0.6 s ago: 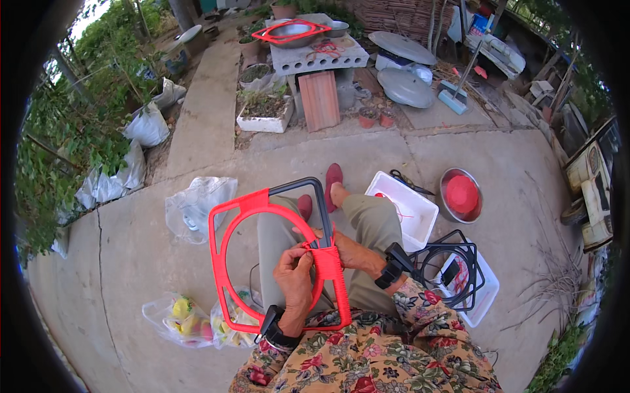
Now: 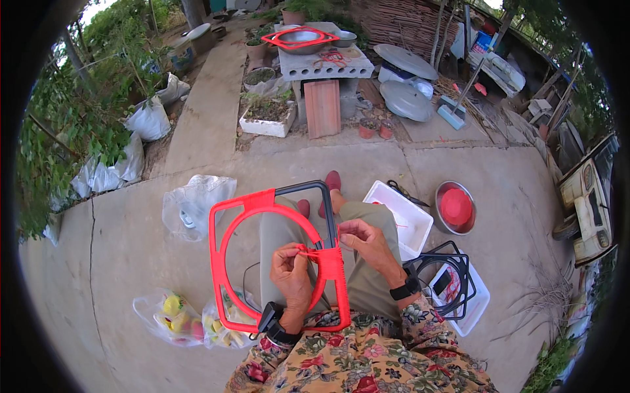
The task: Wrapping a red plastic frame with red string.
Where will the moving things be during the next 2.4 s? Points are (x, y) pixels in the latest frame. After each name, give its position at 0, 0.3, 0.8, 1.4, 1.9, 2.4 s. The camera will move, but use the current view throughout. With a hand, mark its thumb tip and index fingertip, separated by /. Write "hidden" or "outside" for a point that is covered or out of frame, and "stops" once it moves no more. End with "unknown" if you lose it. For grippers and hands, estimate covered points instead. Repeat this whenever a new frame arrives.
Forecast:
bundle of red string: hidden (304, 252) (309, 249) (350, 241) (379, 241) (399, 238)
left hand: (301, 253)/(296, 252) (302, 253)/(297, 252) (308, 256)/(302, 256) (304, 246)/(306, 248) (311, 252)/(314, 249) (309, 251)/(318, 249)
right hand: (341, 238)/(336, 227) (318, 267)/(313, 256) (316, 254)/(315, 249) (362, 241)/(352, 235) (402, 222)/(391, 221) (421, 216)/(411, 216)

